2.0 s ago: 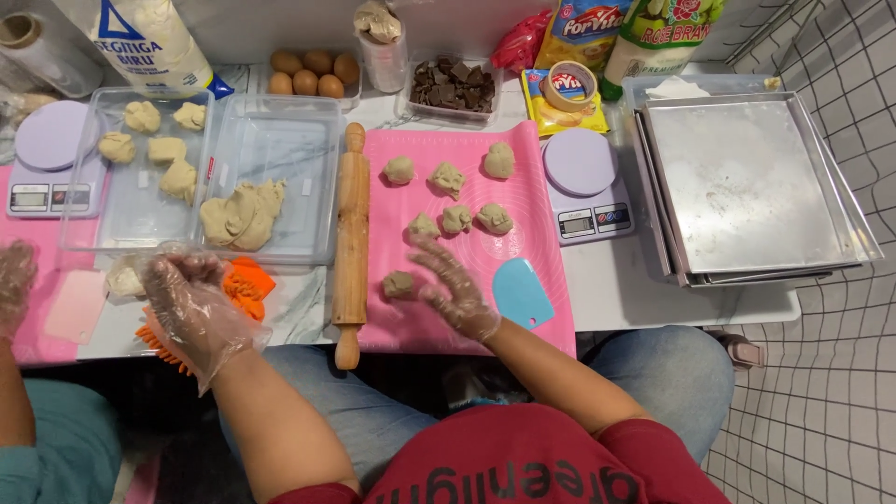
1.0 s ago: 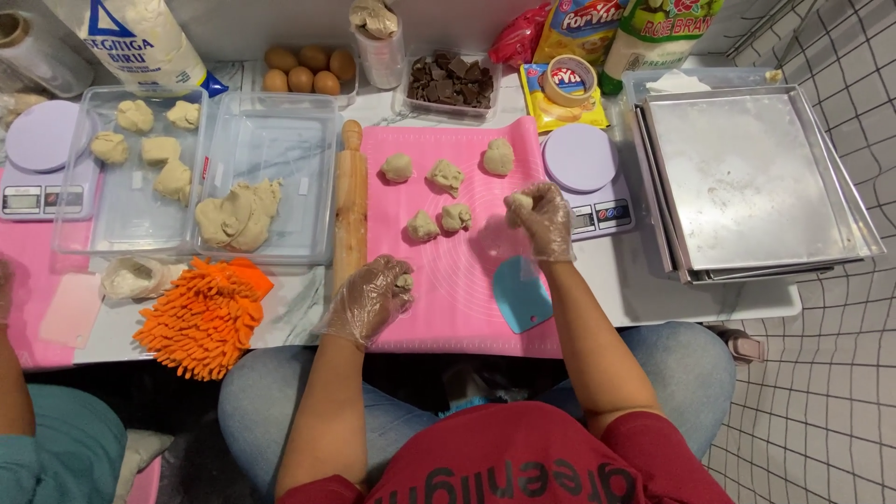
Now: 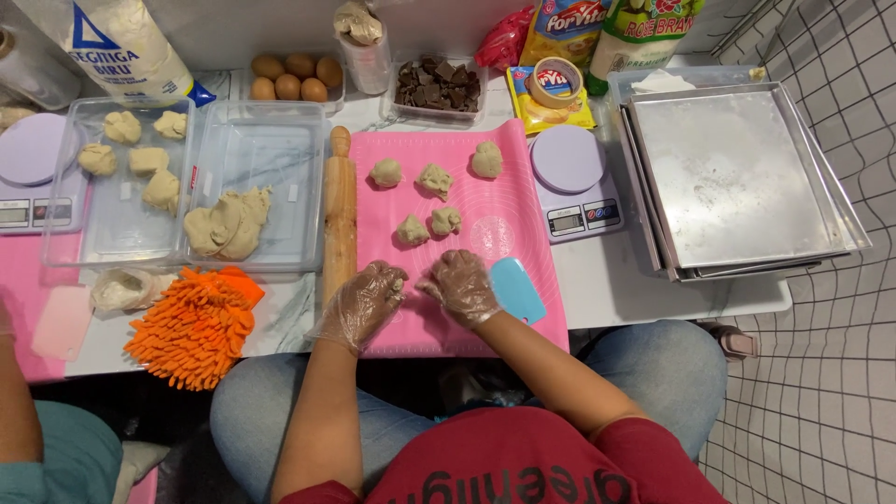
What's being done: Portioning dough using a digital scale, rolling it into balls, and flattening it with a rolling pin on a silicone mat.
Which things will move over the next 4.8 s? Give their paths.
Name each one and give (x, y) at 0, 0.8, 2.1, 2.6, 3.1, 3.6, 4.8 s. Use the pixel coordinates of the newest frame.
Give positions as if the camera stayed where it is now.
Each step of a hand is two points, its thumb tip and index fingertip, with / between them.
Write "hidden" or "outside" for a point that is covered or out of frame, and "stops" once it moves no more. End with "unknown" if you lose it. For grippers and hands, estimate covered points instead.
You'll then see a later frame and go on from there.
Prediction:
right hand: (417, 289)/(436, 276) (448, 316)/(448, 274) (425, 277)/(438, 230) (434, 278)/(446, 236) (458, 279)/(470, 238) (470, 286)/(482, 245) (452, 276)/(456, 239)

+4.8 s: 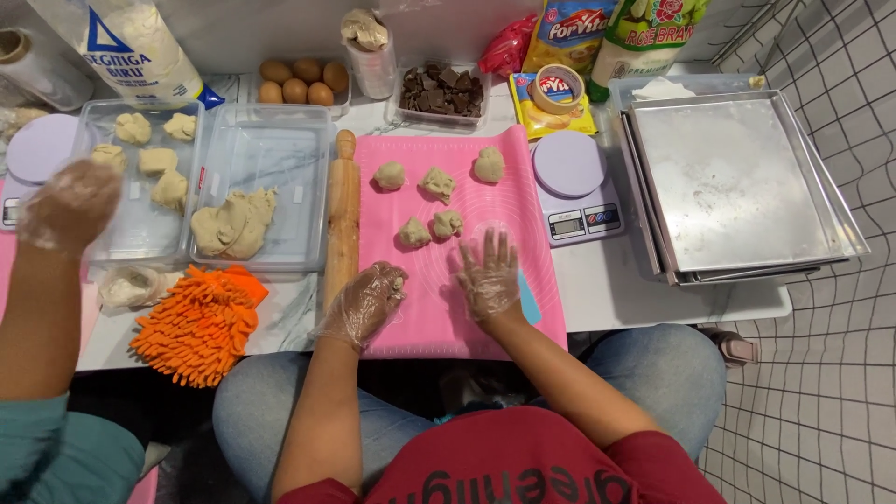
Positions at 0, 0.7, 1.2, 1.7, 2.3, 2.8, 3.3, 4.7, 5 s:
left hand: (399, 293)/(404, 282) (402, 292)/(402, 271) (491, 345)/(492, 321) (499, 358)/(498, 358) (409, 284)/(400, 254) (415, 304)/(410, 271) stops
right hand: (452, 278)/(457, 241) (434, 282)/(447, 233) (540, 298)/(543, 235) (506, 284)/(511, 233) (445, 328)/(430, 294) (439, 297)/(443, 264) (444, 302)/(433, 268) (440, 287)/(452, 248) (419, 323)/(426, 278)

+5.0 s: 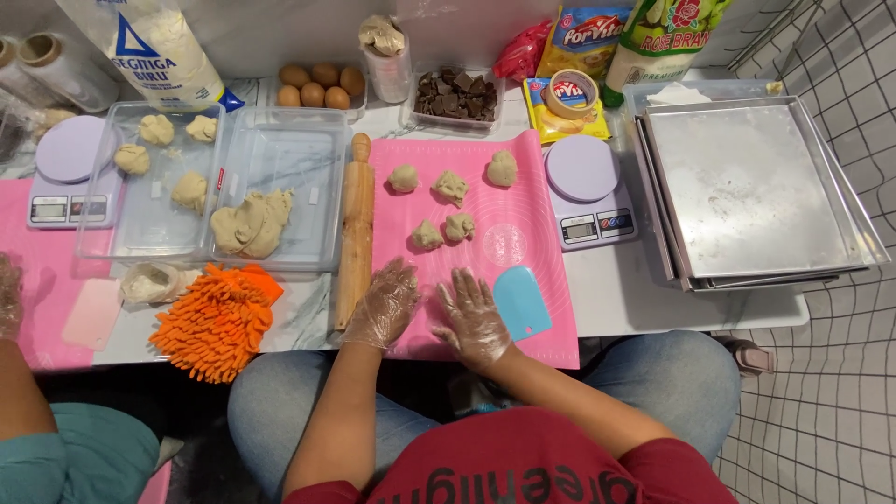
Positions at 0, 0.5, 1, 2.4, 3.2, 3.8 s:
right hand: (430, 324)/(437, 279) (423, 325)/(429, 275) (417, 315)/(431, 265) (458, 321)/(448, 306) (467, 302)/(477, 263) (464, 286)/(477, 249)

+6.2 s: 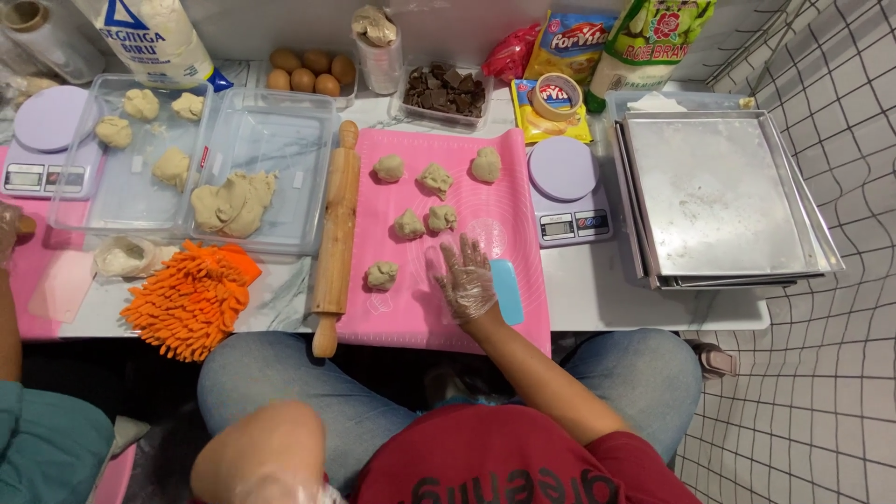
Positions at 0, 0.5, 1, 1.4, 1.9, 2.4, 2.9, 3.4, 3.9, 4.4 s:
right hand: (431, 280)/(440, 246) (439, 289)/(448, 252) (445, 271)/(453, 240) (444, 292)/(453, 256) (483, 306)/(500, 239) (436, 308)/(434, 286) (441, 290)/(442, 263) (444, 293)/(445, 273) (439, 302)/(443, 285) (426, 306)/(427, 281)

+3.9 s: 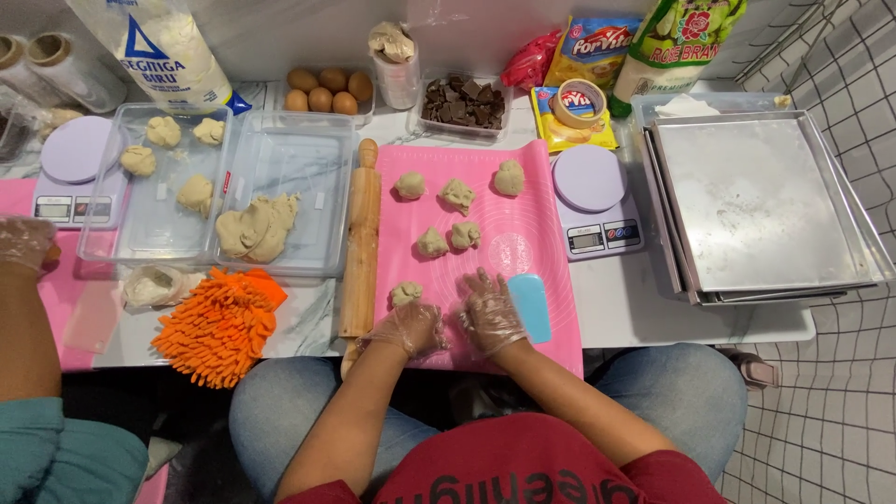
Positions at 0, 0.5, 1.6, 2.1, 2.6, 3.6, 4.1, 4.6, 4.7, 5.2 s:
right hand: (461, 319)/(464, 302) (449, 325)/(448, 299) (461, 334)/(459, 298) (462, 333)/(463, 294) (468, 326)/(468, 286) (456, 292)/(457, 255) (443, 311)/(440, 276) (449, 345)/(436, 312) (453, 317)/(446, 286) (452, 329)/(444, 297)

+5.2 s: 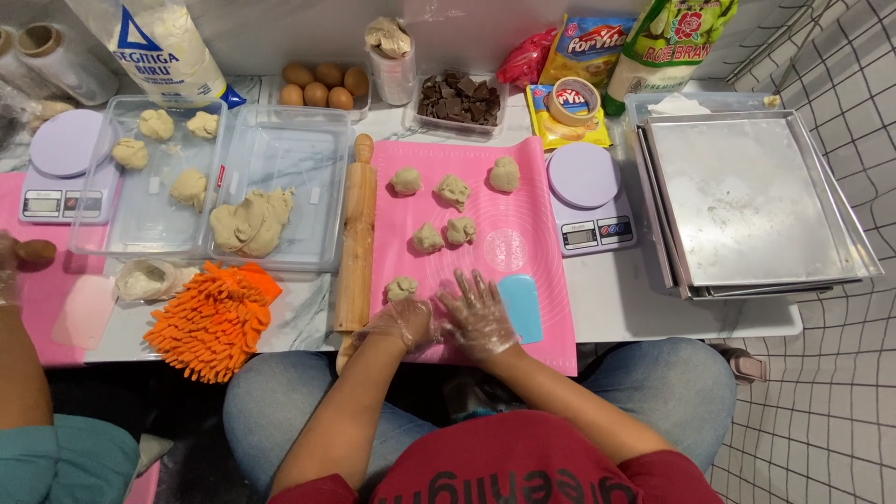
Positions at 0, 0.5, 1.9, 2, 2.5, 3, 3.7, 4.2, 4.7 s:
right hand: (446, 323)/(437, 290) (463, 332)/(461, 297) (440, 306)/(437, 271) (454, 290)/(456, 256) (444, 303)/(444, 270) (456, 316)/(439, 289) (449, 299)/(443, 272) (450, 320)/(436, 300) (466, 334)/(452, 309)

